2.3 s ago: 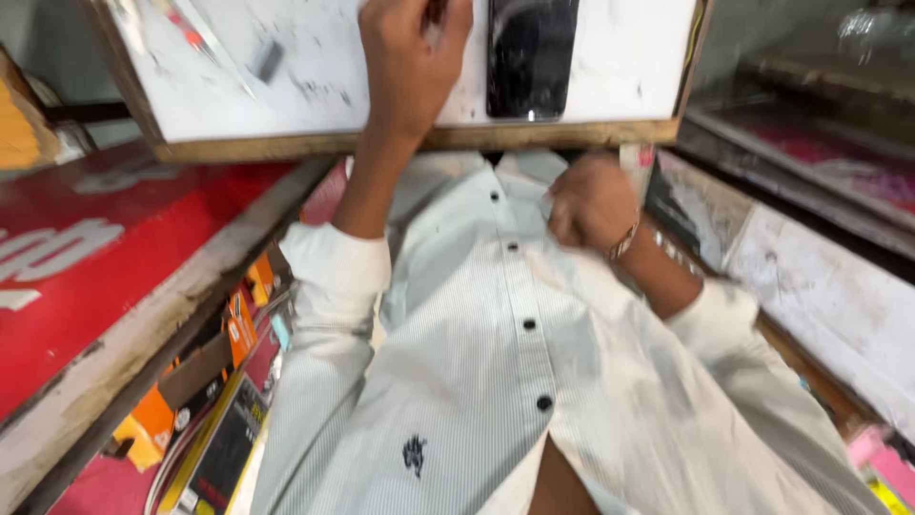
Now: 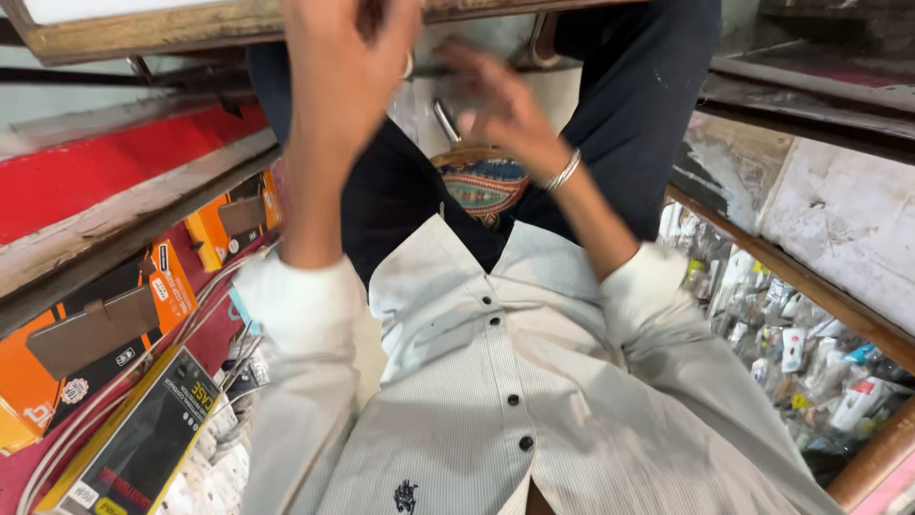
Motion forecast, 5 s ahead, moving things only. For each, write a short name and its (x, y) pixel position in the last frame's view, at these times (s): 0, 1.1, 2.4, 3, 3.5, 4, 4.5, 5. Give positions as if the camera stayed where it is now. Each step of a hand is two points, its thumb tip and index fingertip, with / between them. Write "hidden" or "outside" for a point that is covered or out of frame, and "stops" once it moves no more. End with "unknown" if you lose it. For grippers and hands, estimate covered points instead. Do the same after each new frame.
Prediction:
left hand: outside (458, 124)/(452, 113) outside outside outside outside (465, 17)/outside outside
right hand: (460, 118)/(451, 47) (468, 131)/(463, 158) outside outside outside outside outside outside

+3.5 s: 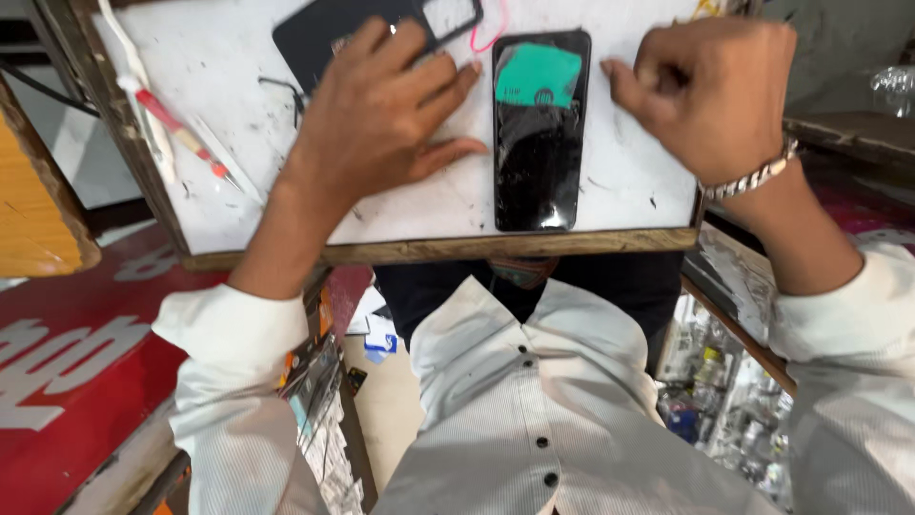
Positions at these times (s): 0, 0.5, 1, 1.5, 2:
left hand: (478, 151)/(464, 71) (494, 192)/(471, 119) (503, 236)/(479, 133) (480, 167)/(485, 113) (478, 81)/(470, 77)
right hand: (619, 69)/(653, 93) (616, 113)/(661, 143) (611, 125)/(659, 157) (613, 121)/(660, 152) (618, 117)/(657, 145)

